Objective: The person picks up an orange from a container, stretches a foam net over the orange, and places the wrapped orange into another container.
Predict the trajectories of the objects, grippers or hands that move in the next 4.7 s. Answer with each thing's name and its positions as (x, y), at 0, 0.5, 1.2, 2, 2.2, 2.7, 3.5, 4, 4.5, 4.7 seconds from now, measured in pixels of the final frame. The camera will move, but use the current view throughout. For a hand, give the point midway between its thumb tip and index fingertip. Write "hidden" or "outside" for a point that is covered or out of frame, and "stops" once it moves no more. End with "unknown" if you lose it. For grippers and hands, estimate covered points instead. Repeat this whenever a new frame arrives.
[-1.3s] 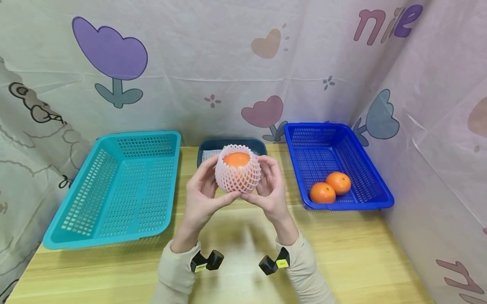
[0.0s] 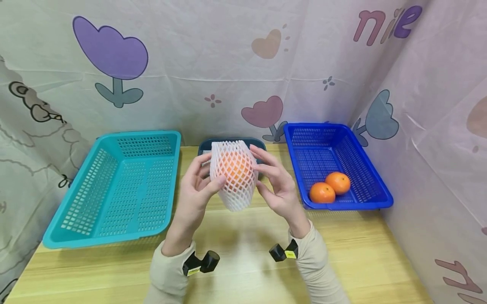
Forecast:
orange wrapped in white foam net: (234, 173) (236, 172) (239, 169) (241, 168) (239, 167) (239, 168) (240, 168) (236, 173) (242, 181) (243, 181)
left hand: (214, 166) (212, 163) (213, 164) (223, 177) (221, 172) (218, 180) (229, 179) (229, 179) (240, 194) (239, 190)
right hand: (248, 175) (247, 177) (250, 170) (252, 168) (250, 169) (253, 170) (251, 168) (261, 158) (242, 176) (243, 177)

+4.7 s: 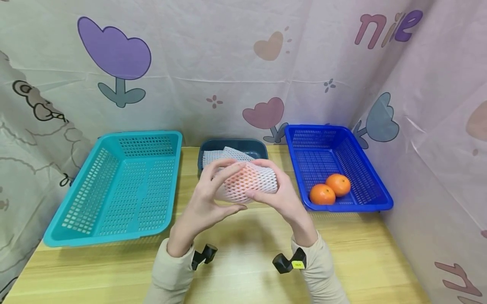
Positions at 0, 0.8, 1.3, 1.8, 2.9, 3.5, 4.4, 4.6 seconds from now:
orange wrapped in white foam net: (244, 182) (246, 178) (244, 178) (243, 178) (148, 141) (140, 160) (143, 166) (143, 166)
left hand: (240, 190) (232, 181) (231, 182) (229, 178) (133, 135) (128, 152) (116, 151) (122, 135)
right hand: (244, 178) (247, 177) (247, 177) (245, 176) (150, 136) (139, 147) (135, 146) (143, 135)

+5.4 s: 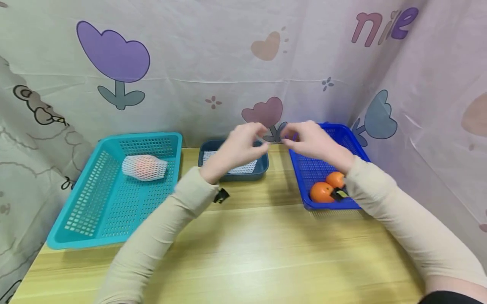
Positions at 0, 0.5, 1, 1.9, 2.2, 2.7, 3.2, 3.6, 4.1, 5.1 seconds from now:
orange: (321, 193) (321, 193) (326, 193) (332, 180) (336, 163) (326, 156) (276, 168) (246, 182) (239, 202) (239, 211)
left hand: (263, 139) (317, 181) (323, 195) (328, 184) (337, 163) (326, 153) (273, 167) (241, 183) (234, 204) (236, 210)
right hand: (278, 140) (326, 184) (326, 193) (328, 181) (338, 163) (329, 154) (276, 166) (244, 180) (237, 202) (245, 172)

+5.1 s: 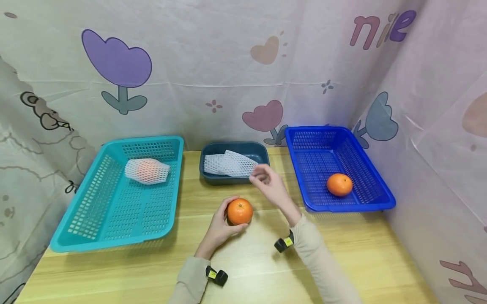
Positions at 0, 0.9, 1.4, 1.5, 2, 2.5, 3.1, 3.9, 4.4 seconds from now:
white foam net sleeve: (238, 164) (236, 162) (234, 145) (232, 144) (228, 187) (247, 208) (242, 212) (237, 207) (239, 208)
left hand: (237, 212) (238, 213) (231, 205) (229, 202) (220, 186) (233, 202) (227, 206) (223, 195) (222, 196)
right hand: (246, 174) (241, 161) (241, 146) (241, 145) (237, 181) (234, 192) (234, 204) (241, 193) (244, 194)

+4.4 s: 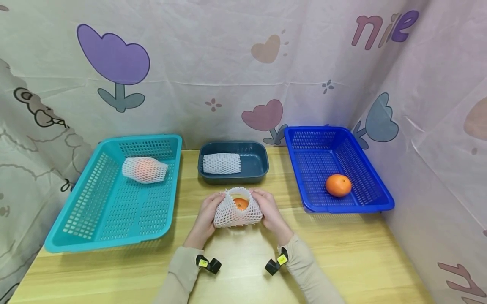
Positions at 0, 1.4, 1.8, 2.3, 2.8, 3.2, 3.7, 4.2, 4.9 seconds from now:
left hand: (221, 196) (217, 196) (235, 206) (236, 212) stops
right hand: (243, 194) (244, 197) (244, 197) (246, 198) (247, 198) (245, 200) (246, 204) (246, 210) (245, 210)

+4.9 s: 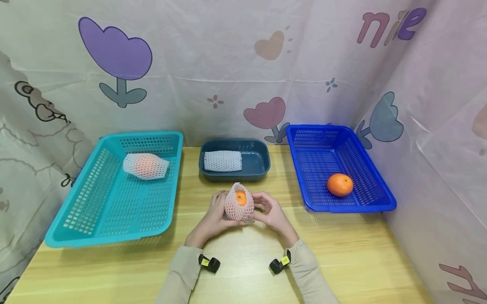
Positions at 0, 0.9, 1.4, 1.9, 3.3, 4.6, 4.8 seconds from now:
orange: (239, 203) (239, 188) (237, 188) (237, 188) (242, 188) (245, 183) (245, 183)
white foam net sleeve: (239, 205) (239, 190) (237, 188) (237, 188) (240, 189) (245, 183) (245, 183)
left hand: (233, 209) (234, 191) (233, 189) (230, 191) (231, 196) (235, 182) (236, 183)
right hand: (245, 209) (249, 199) (247, 202) (245, 202) (245, 190) (250, 182) (250, 183)

